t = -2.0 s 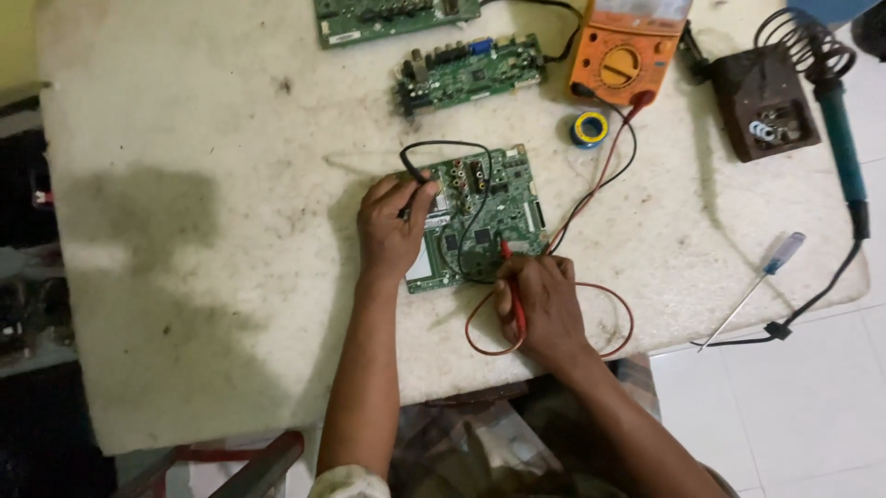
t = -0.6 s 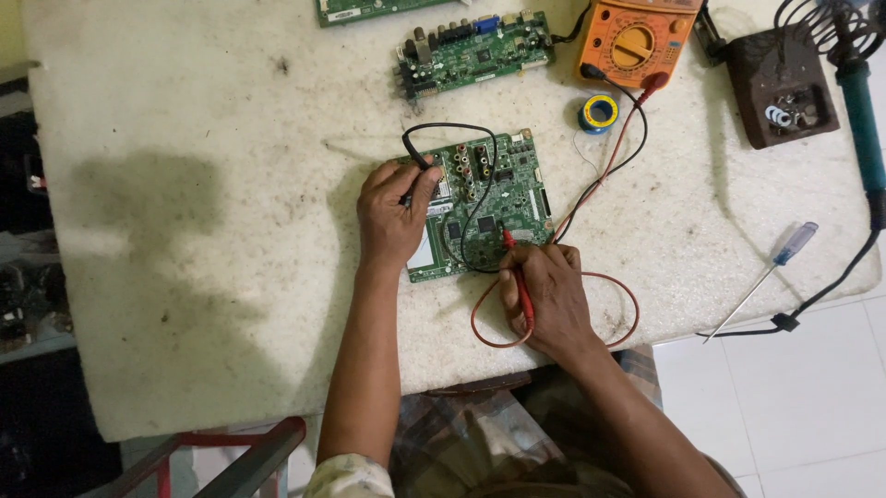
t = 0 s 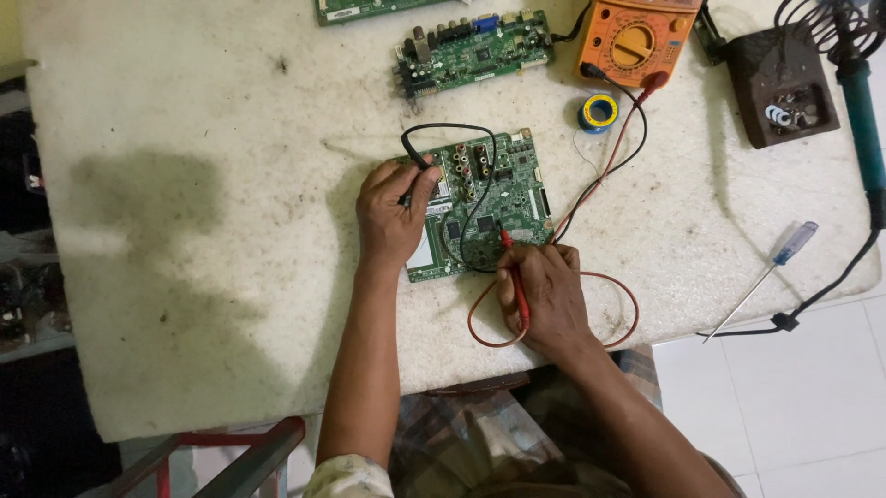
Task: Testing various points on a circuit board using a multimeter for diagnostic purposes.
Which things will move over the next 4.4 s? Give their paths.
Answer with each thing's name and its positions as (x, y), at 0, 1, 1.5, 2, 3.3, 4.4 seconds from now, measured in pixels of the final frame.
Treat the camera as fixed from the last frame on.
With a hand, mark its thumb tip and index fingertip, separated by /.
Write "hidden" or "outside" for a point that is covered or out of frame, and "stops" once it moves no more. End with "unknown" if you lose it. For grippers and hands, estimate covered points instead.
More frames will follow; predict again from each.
red multimeter probe: (516, 281) (515, 279) (518, 277) (626, 206) (575, 246) (573, 244)
right hand: (502, 270)/(503, 267) (502, 271)/(504, 269) (504, 279)/(503, 271) (606, 201)/(607, 190) (553, 231)/(562, 232) (550, 233)/(559, 233)

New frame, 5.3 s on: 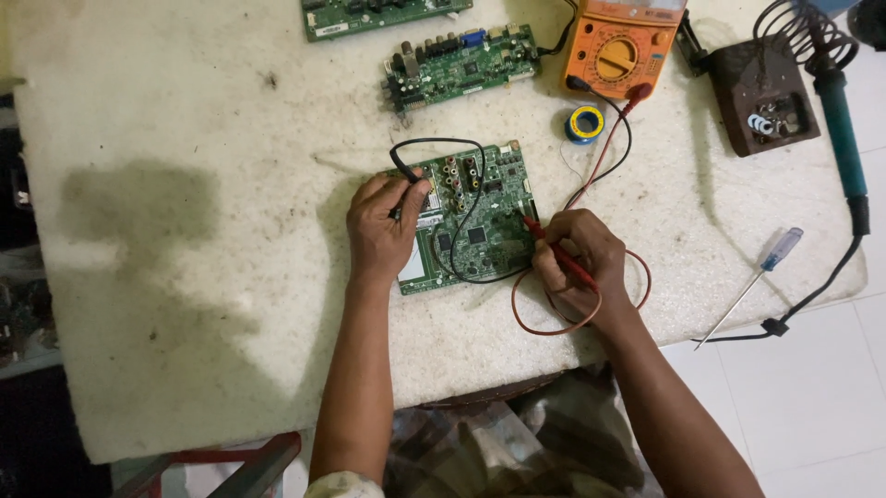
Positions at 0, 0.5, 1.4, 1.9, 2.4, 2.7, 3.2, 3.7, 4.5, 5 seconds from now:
red multimeter probe: (563, 256) (563, 256) (564, 259) (563, 258) (561, 258) (560, 259) (560, 260) (526, 115) (539, 121) (546, 125)
right hand: (538, 242)/(547, 243) (539, 243)/(547, 243) (539, 244)/(547, 246) (538, 242)/(547, 244) (537, 243)/(545, 245) (537, 245)/(545, 247) (537, 244)/(546, 246) (521, 148)/(508, 140) (656, 76)/(659, 65) (525, 142)/(526, 138)

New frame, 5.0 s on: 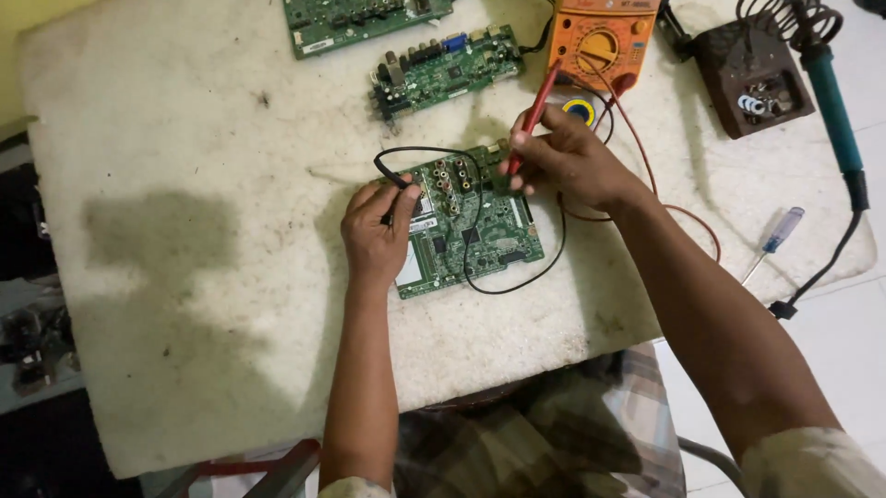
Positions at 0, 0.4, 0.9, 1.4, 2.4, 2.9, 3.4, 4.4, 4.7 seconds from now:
red multimeter probe: (532, 120) (509, 132) stops
right hand: (512, 138)/(513, 135) (487, 159)/(495, 164) (483, 157)/(489, 165) (483, 160)/(483, 164) stops

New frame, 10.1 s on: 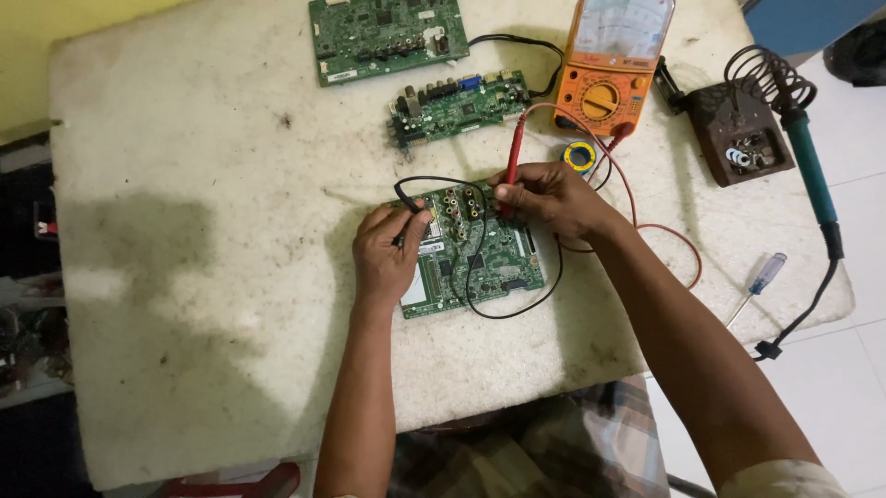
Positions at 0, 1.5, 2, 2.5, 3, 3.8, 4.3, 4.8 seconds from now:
red multimeter probe: (512, 166) (541, 142) stops
right hand: (488, 195)/(485, 195) (519, 162)/(519, 148) (515, 166)/(510, 159) stops

